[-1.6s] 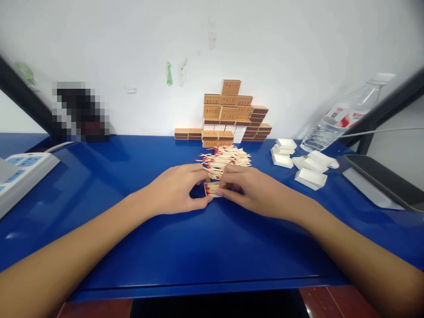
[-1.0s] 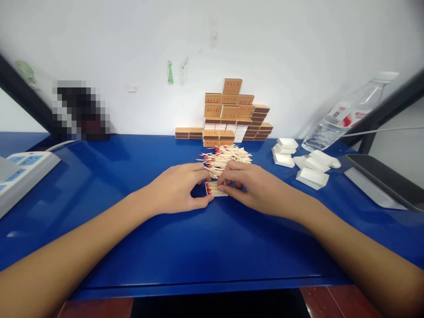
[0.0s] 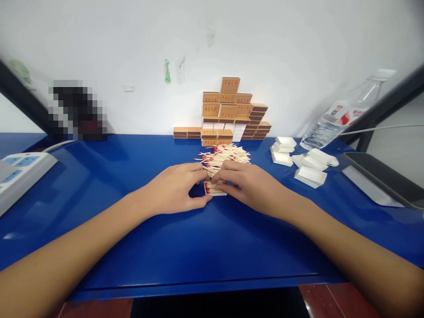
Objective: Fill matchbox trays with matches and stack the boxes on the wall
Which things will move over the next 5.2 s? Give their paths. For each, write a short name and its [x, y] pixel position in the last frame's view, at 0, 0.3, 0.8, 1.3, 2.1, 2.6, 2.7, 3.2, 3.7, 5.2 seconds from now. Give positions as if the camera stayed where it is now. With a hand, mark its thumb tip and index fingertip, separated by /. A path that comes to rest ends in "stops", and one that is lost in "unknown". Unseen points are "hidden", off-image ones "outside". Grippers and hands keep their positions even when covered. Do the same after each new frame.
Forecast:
red-tipped match: hidden hidden hidden hidden hidden [239, 165] [238, 159] [218, 183] [216, 188] hidden
right hand: [218, 185]/[214, 187] [221, 180]/[217, 185] [279, 152]/[283, 155] [248, 164]/[245, 161] [238, 170]/[244, 171] [247, 167]/[249, 169] [248, 162]/[249, 163] [227, 184]/[230, 185] [222, 188]/[223, 191] [220, 187]/[217, 189]

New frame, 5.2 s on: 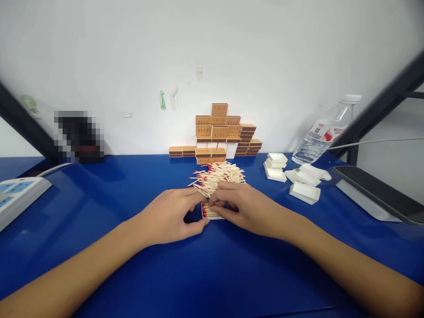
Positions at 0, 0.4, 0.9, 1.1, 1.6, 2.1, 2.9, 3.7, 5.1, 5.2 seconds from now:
red-tipped match: hidden hidden hidden [222, 198] [218, 206] [214, 212] hidden hidden hidden hidden
left hand: [205, 219]/[200, 215] [205, 219]/[204, 213] [208, 218]/[203, 211] [207, 220]/[201, 213] [207, 221]/[203, 212] [208, 224]/[205, 216] [209, 223]/[203, 217] [209, 222]/[210, 212] [206, 220]/[201, 215] [206, 220]/[202, 213]
right hand: [216, 208]/[213, 210] [215, 209]/[220, 212] [229, 196]/[241, 196] [230, 197]/[236, 200] [231, 206]/[235, 208] [219, 210]/[222, 213] [218, 209]/[218, 212] [221, 206]/[215, 210] [233, 191]/[235, 195] [234, 189]/[236, 193]

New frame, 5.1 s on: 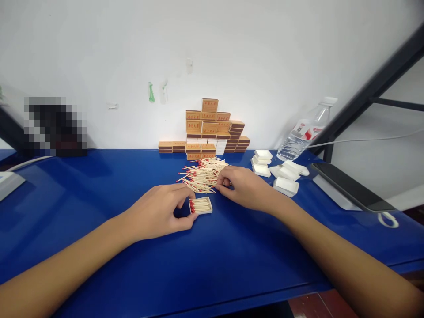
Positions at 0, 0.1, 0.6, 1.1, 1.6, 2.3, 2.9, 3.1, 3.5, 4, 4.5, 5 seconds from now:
red-tipped match: [212, 185] [213, 184] [202, 204] hidden hidden hidden hidden hidden hidden hidden hidden hidden
red-tipped match: hidden hidden hidden hidden [220, 181] [216, 186] [202, 205] hidden hidden hidden hidden hidden
right hand: [221, 186]/[223, 190] [222, 184]/[224, 188] [212, 205]/[215, 210] [222, 181]/[221, 185] [229, 181]/[228, 183] [221, 186]/[227, 189] [209, 206]/[210, 207] [216, 205]/[221, 206] [208, 203]/[210, 207] [206, 208]/[204, 211] [212, 197]/[212, 201] [210, 190]/[216, 186]

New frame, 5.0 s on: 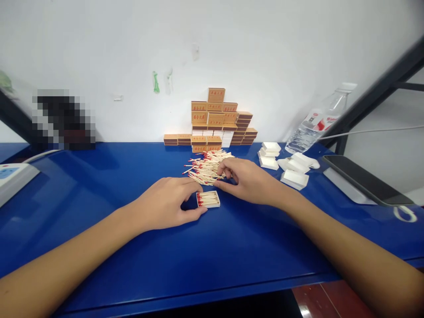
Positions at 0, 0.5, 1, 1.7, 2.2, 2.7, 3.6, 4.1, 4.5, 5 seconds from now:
white tray filled with matches: [208, 200] [208, 200] [205, 194] [207, 197] [207, 197] [207, 198] [207, 195] [201, 184] [194, 172] [197, 168]
brown matchbox sleeve: [245, 115] [245, 115] [245, 115] [245, 115] [245, 115] [245, 115] [245, 115] [245, 109] [254, 101] [216, 159]
red-tipped match: hidden [210, 181] [209, 186] [207, 196] hidden hidden hidden hidden hidden hidden
left hand: [203, 208]/[200, 200] [203, 208]/[199, 200] [201, 202]/[199, 194] [203, 205]/[198, 198] [203, 206]/[197, 199] [203, 206]/[196, 200] [205, 204]/[198, 199] [196, 193]/[190, 189] [193, 180]/[189, 175] [193, 179]/[193, 167]
right hand: [216, 182]/[221, 178] [217, 180]/[223, 182] [218, 184]/[225, 188] [214, 191]/[222, 195] [217, 184]/[219, 186] [215, 187]/[223, 192] [271, 138]/[273, 142] [248, 106]/[255, 119] [254, 102]/[261, 116] [221, 155]/[228, 169]

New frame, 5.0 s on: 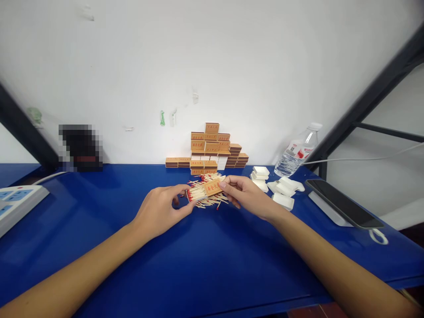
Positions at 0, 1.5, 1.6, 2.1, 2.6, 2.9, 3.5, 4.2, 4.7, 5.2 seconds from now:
brown matchbox sleeve: [213, 186] [180, 157] [184, 157] stops
white matchbox tray: [283, 201] [283, 201] [283, 201] [283, 201] [282, 202] [235, 209] [224, 235] [262, 208] stops
white matchbox tray: hidden hidden hidden hidden [278, 189] [227, 197] [208, 223] [204, 224] [207, 223] [209, 220]
red-tipped match: hidden hidden hidden hidden hidden hidden hidden [236, 196] [237, 198] [220, 207]
left hand: [194, 202]/[194, 191] [180, 158]/[179, 158] [180, 157]/[179, 160] [180, 167]/[179, 169] [190, 193]/[188, 194] [201, 209]/[194, 206] [207, 231]/[209, 212] [200, 233]/[198, 220] [204, 232]/[199, 222] [208, 231]/[201, 218]
right hand: [218, 182]/[224, 193] [222, 188]/[217, 190] [222, 187]/[219, 190] [273, 195]/[276, 191] [277, 198]/[278, 187] [241, 218]/[234, 204] [233, 247]/[220, 232] [246, 202]/[245, 194] [239, 195]/[243, 200] [225, 207]/[229, 210]

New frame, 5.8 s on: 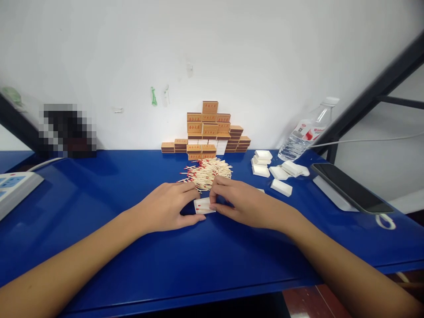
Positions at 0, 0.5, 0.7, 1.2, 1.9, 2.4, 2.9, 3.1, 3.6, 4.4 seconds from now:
red-tipped match: hidden hidden [215, 188] [206, 204] stops
red-tipped match: hidden hidden hidden hidden hidden hidden hidden [218, 187] [219, 187] [205, 205]
right hand: [213, 206]/[213, 208] [220, 191]/[220, 193] [220, 188]/[220, 190] [212, 201]/[214, 205] [221, 184]/[225, 186] [221, 187]/[226, 189] [224, 188]/[228, 189] [223, 188]/[229, 188] [224, 186]/[230, 189] [210, 206]/[214, 202]

